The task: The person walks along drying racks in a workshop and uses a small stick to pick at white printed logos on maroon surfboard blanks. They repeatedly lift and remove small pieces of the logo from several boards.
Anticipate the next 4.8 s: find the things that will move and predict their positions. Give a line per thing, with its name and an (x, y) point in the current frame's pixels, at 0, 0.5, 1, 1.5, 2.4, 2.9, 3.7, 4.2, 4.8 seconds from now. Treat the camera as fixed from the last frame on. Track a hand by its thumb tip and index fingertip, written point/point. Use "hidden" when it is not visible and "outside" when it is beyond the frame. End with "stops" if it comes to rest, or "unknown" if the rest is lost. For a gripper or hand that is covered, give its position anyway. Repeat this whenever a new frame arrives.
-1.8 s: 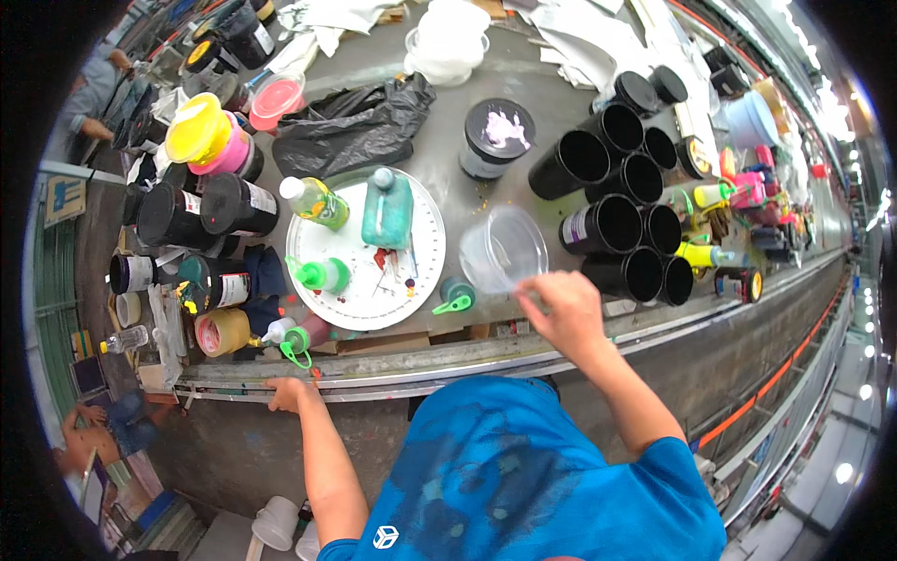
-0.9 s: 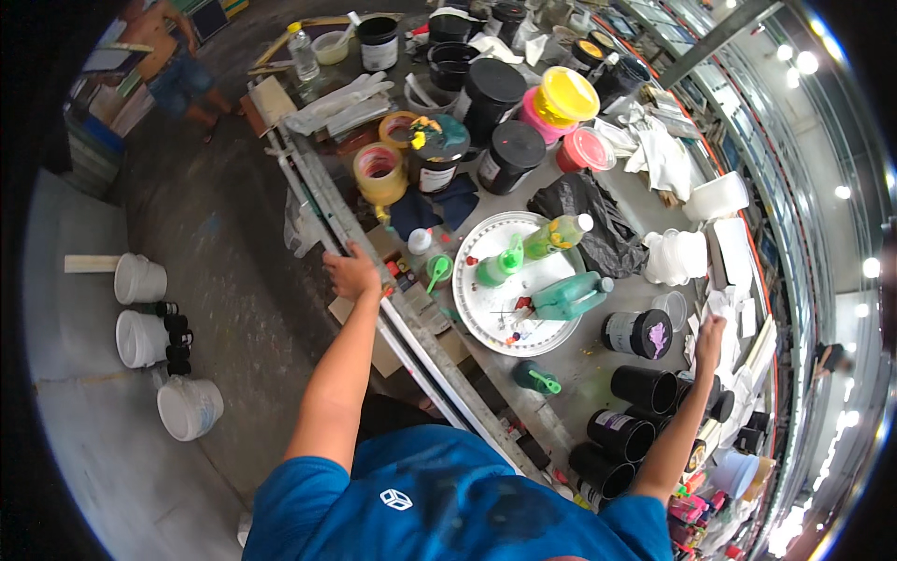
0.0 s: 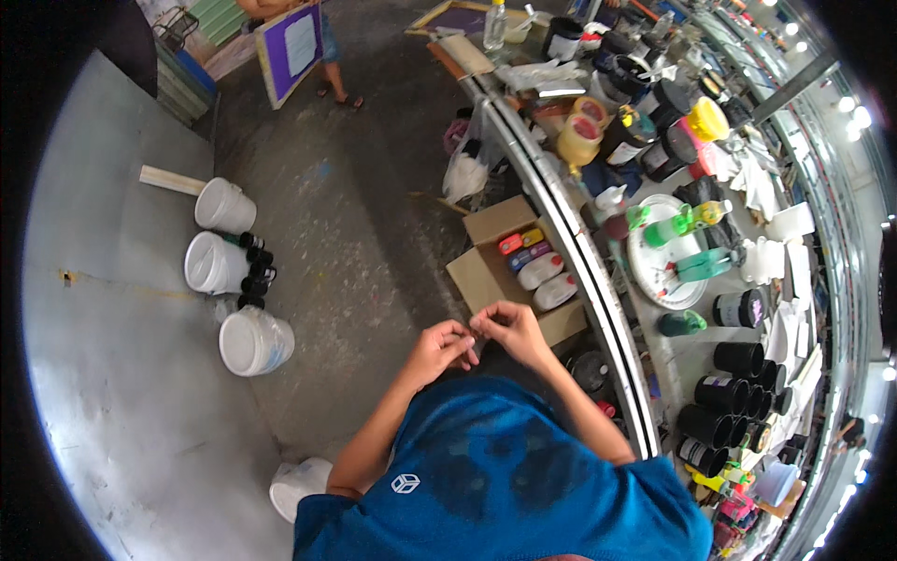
small thin stick: (471, 334) (366, 282) (371, 116) (343, 69) (386, 14) hidden hidden hidden hidden
left hand: (469, 339)/(473, 339) (364, 294)/(378, 295) (361, 124)/(373, 125) (344, 94)/(348, 100) (302, 141)/(299, 144) (436, 5)/(440, 8) (557, 35)/(566, 45) (545, 1)/(564, 10) outside
right hand: (477, 322)/(477, 322) (410, 191)/(402, 200) (381, 102)/(371, 112) (348, 64)/(346, 71) (386, 13)/(384, 19) (426, 7)/(423, 11) (326, 109)/(324, 111) (333, 114)/(334, 115) (325, 156)/(325, 155)

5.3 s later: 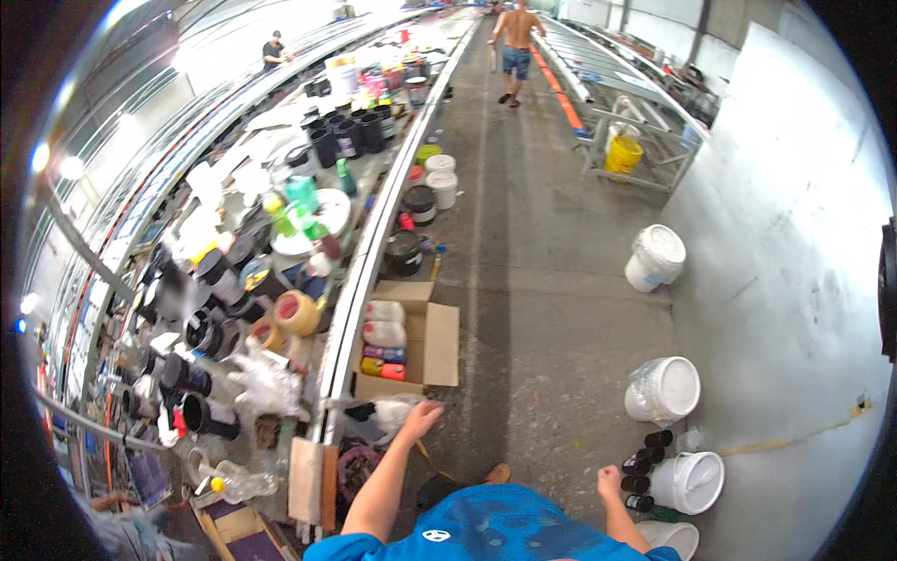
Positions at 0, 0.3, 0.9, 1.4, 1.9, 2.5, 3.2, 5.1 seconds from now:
small thin stick: hidden hidden hidden hidden hidden (556, 52) (539, 38) (526, 22)
left hand: (441, 409)/(441, 406) (418, 451)/(417, 456) (493, 241)/(489, 239) (485, 219)/(484, 225) (486, 191)/(487, 193) (491, 110)/(489, 111) (498, 79)/(489, 74) (525, 21)/(520, 17)
right hand: (600, 470)/(602, 471) (545, 399)/(544, 399) (621, 319)/(620, 324) (621, 267)/(623, 273) (571, 118)/(570, 119) (557, 52)/(555, 52) (540, 38)/(539, 38) (526, 24)/(527, 24)

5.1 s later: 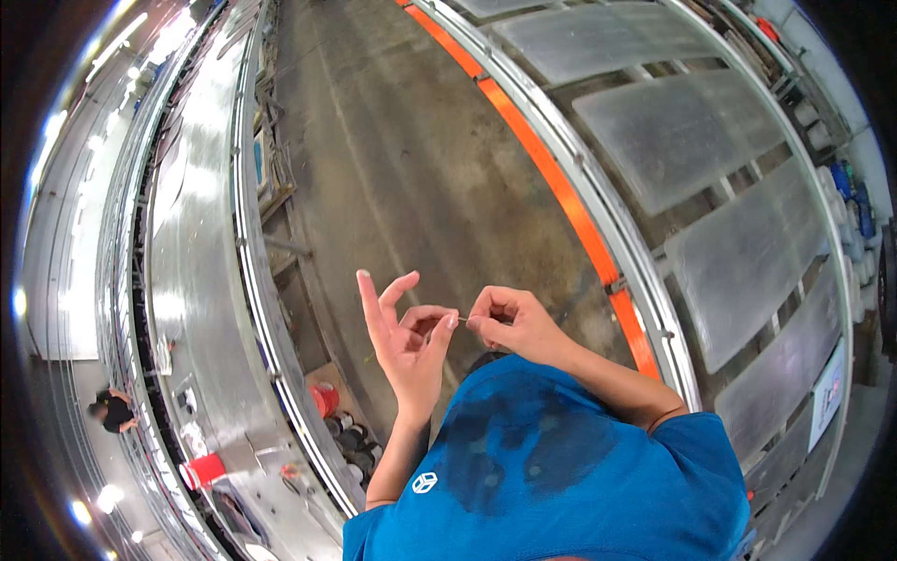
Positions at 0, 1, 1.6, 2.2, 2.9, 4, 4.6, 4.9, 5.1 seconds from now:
small thin stick: (464, 318) (348, 30) outside outside outside stops
left hand: (450, 318)/(362, 272) (343, 23)/(317, 17) outside outside outside outside stops
right hand: (473, 324)/(478, 326) (357, 37)/(354, 40) outside outside outside outside outside outside outside

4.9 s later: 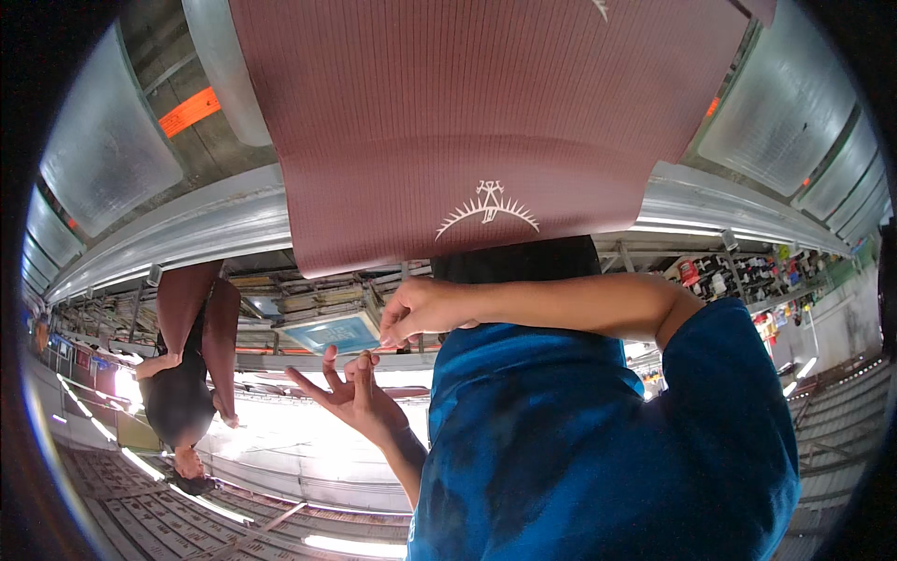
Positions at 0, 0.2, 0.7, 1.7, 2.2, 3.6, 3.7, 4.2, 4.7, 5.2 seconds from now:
small thin stick: (378, 349) (379, 348) (372, 348) (157, 398) (105, 333) hidden hidden hidden hidden hidden
left hand: (357, 360)/(291, 369) (365, 361)/(290, 387) (369, 360)/(303, 410) (163, 407)/(172, 426) (217, 295)/(205, 309) (173, 297)/(175, 305) (170, 295)/(173, 302) (147, 298)/(145, 301) (127, 308)/(123, 309) (124, 302)/(125, 301)
right hand: (386, 347)/(389, 345) (380, 339)/(383, 343) (373, 327)/(377, 331) (166, 372)/(175, 370) (104, 335)/(109, 333) (77, 280)/(72, 271) (70, 276)/(62, 273) (56, 258)/(45, 258) (75, 239)/(72, 236) (72, 292)/(71, 290)

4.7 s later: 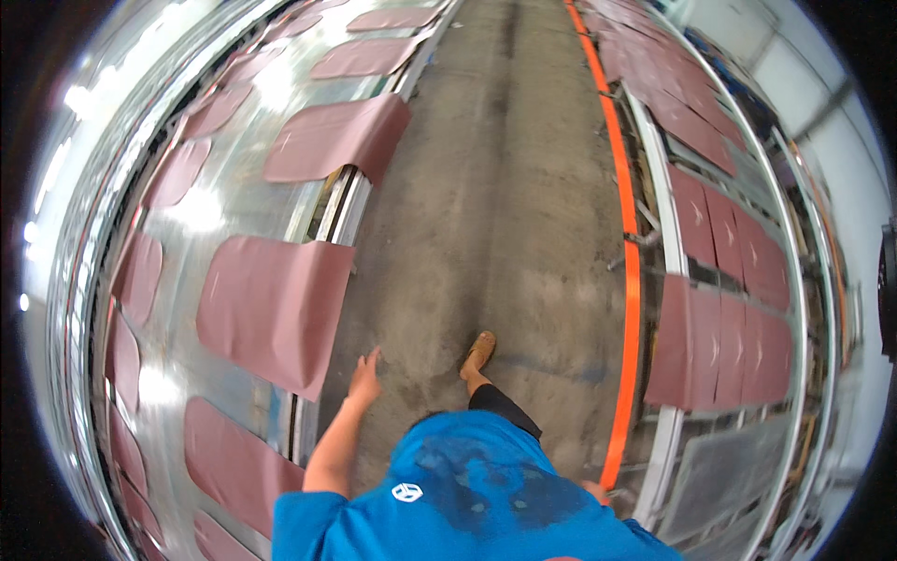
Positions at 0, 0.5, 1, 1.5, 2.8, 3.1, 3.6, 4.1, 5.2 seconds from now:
left hand: (372, 380)/(378, 345) (383, 352)/(378, 323) (405, 294)/(400, 279) (420, 229)/(417, 222) (451, 100)/(445, 104) (466, 67)/(462, 70) (491, 57)/(484, 63) (498, 46)/(492, 54) unknown
right hand: (585, 484)/(592, 480) (561, 212)/(562, 208) (533, 164)/(532, 164) (570, 139)/(569, 141) (570, 85)/(568, 88) (526, 5)/(527, 7) outside stops

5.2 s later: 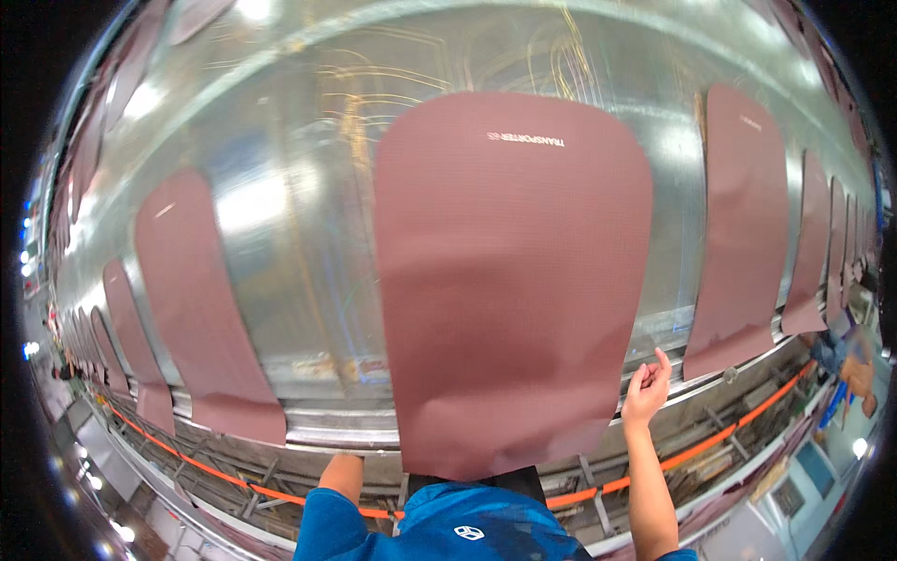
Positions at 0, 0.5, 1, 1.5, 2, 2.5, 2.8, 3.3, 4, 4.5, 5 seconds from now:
small thin stick: hidden hidden (269, 515) (230, 538) (175, 515) (213, 543) (214, 542) hidden hidden hidden hidden
right hand: (641, 363)/(655, 347) (635, 286)/(645, 271) (270, 520)/(269, 510) (232, 533)/(232, 529) (178, 517)/(180, 514) (211, 543)/(213, 541) (213, 543)/(215, 541) (223, 528)/(223, 527) (221, 530)/(223, 531) (219, 526)/(223, 528) (217, 523)/(222, 527)

